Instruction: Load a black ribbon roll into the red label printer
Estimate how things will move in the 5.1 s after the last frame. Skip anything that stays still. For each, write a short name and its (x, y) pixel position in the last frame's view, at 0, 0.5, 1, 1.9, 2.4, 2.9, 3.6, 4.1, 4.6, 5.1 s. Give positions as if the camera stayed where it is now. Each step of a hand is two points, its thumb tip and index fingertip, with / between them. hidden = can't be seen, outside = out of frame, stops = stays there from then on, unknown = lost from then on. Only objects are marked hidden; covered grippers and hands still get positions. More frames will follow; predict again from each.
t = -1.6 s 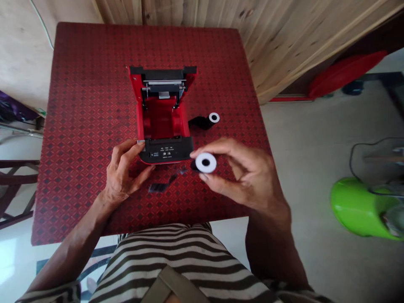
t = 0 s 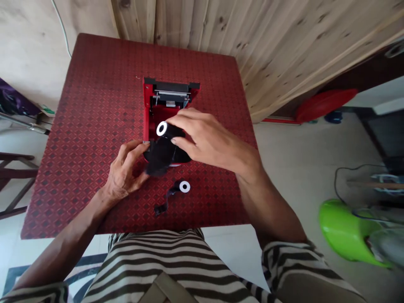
red label printer with black lid: (167, 120) (167, 120) (167, 120) (169, 131) (167, 132) (166, 134) (167, 133) (167, 133) (169, 132) (168, 122)
left hand: (153, 168)/(149, 144) (152, 168)/(148, 144) (153, 170)/(147, 144) (158, 143)/(168, 122) (163, 170)/(168, 135) (165, 169)/(166, 135) (155, 165)/(151, 143) (152, 165)/(150, 143) stops
right hand: (175, 138)/(165, 133) (172, 127)/(167, 134) (174, 127)/(160, 132) (176, 149)/(169, 149) (176, 148)/(169, 149) (176, 147)/(169, 151) (192, 149)/(184, 142) (189, 149)/(181, 142) (188, 150)/(181, 142) (175, 124)/(165, 127)

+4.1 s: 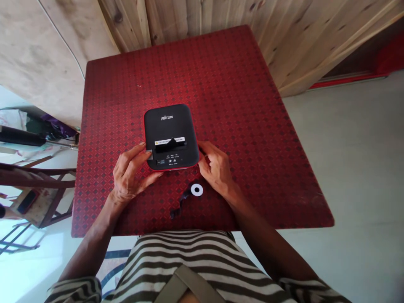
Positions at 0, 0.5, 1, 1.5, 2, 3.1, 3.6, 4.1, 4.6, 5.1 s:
red label printer with black lid: (170, 137) (171, 137) (166, 128) stops
black ribbon roll with white core: (196, 190) (196, 190) (196, 190) (196, 190) (196, 190) (194, 189) (167, 135) (172, 136) (166, 143) (167, 139)
black ribbon roll with white core: hidden hidden (167, 137) (166, 135) (210, 109) (216, 133) stops
left hand: (160, 172)/(151, 153) (161, 172)/(151, 154) (161, 171)/(150, 153) (161, 171)/(150, 153) (161, 171)/(150, 153) (163, 172)/(151, 152) (162, 174)/(150, 154) (162, 173)/(151, 152) (144, 157)/(129, 128) (151, 104)/(148, 83)
right hand: (197, 150)/(187, 144) (196, 151)/(187, 143) (174, 129)/(166, 133) (167, 132)/(164, 133) (204, 121)/(203, 109) (192, 194)/(188, 183) (170, 138)/(164, 136) (173, 127)/(167, 137) (171, 165)/(154, 145) (172, 152)/(167, 153)

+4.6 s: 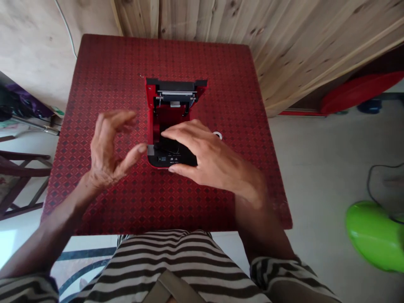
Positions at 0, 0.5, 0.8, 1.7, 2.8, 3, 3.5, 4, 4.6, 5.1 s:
red label printer with black lid: (173, 123) (172, 125) (175, 132) (175, 134) (175, 134) (173, 124) stops
black ribbon roll with white core: (170, 139) (171, 134) (171, 142) hidden hidden (172, 135) (169, 136) (170, 130) (186, 189) (187, 191)
left hand: (146, 150)/(136, 115) (166, 94)/(163, 71) (164, 144)/(169, 119) (169, 176)/(170, 140) (161, 169)/(153, 149) (162, 169)/(152, 150) (162, 172)/(153, 149) (160, 169)/(155, 148) stops
right hand: (172, 162)/(159, 139) (175, 149)/(169, 150) (182, 153)/(175, 152) (195, 160)/(196, 151) (185, 169)/(187, 159) (184, 170)/(187, 158) (176, 134)/(171, 135) (170, 131)/(165, 129) (185, 194)/(181, 185) (210, 144)/(214, 128)

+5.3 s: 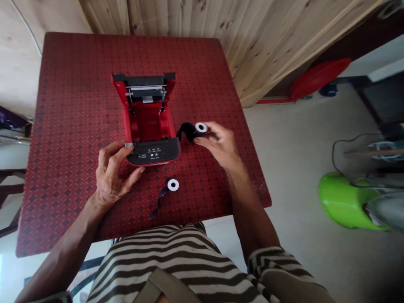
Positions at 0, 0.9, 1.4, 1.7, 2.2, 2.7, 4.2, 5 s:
red label printer with black lid: (149, 121) (149, 121) (149, 121) (149, 126) (151, 132) (151, 132) (148, 121) (148, 121)
black ribbon roll with white core: (200, 129) (151, 129) (145, 131) (147, 132) hidden hidden (150, 130) (148, 125)
left hand: (144, 167)/(133, 145) (142, 168)/(133, 146) (123, 132)/(103, 94) (139, 99)/(133, 76) (151, 172)/(147, 134) (152, 171)/(148, 136) (142, 166)/(131, 148) (140, 168)/(137, 151)
right hand: (194, 139)/(197, 128) (153, 128)/(150, 133) (151, 143)/(140, 140) (155, 143)/(148, 151) (162, 153)/(147, 152) (170, 153)/(160, 137) (178, 147)/(170, 141) (146, 129)/(141, 127)

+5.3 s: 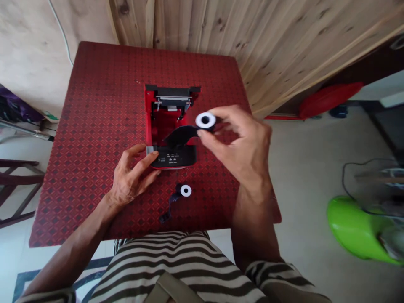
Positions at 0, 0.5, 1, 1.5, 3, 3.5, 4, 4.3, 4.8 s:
red label printer with black lid: (170, 127) (170, 127) (170, 127) (170, 127) (175, 135) (174, 136) (176, 138) (174, 131) (174, 131)
black ribbon roll with white core: (185, 191) (185, 191) (185, 190) (172, 133) (170, 142) hidden hidden hidden hidden
black ribbon roll with white core: (206, 122) (214, 151) stops
left hand: (156, 170)/(157, 153) (160, 170)/(159, 151) (161, 174)/(156, 152) (159, 173)/(156, 154) (166, 124)/(167, 107) (167, 176)/(171, 140) (167, 173)/(167, 140) (159, 173)/(157, 153) (154, 171)/(153, 150)
right hand: (198, 131)/(200, 121) (205, 162)/(216, 146) (180, 195)/(177, 183) (167, 139)/(163, 130) (182, 155)/(171, 154) (182, 157)/(173, 156) (185, 161)/(176, 152) (197, 167)/(201, 152) (191, 177)/(195, 164)

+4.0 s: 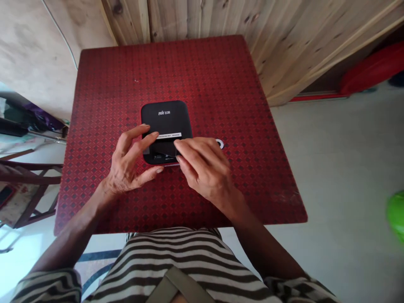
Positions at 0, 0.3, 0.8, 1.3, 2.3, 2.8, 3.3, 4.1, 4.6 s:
black ribbon roll with white core: hidden hidden hidden hidden (163, 127) (185, 186) (180, 187) stops
black ribbon roll with white core: (219, 144) (219, 144) (219, 144) (219, 144) (219, 144) (219, 144) (219, 144) (228, 152) (160, 130)
left hand: (162, 169)/(159, 136) (156, 169)/(150, 150) (152, 167)/(147, 147) (156, 171)/(146, 150) (158, 166)/(149, 147) stops
right hand: (179, 156)/(168, 148) (193, 162)/(193, 146) (189, 172)/(189, 159) (192, 169)/(193, 154) (162, 129)/(158, 126) (187, 193)/(181, 178) (193, 186)/(196, 173) (210, 170)/(212, 145) (171, 129)/(164, 137)

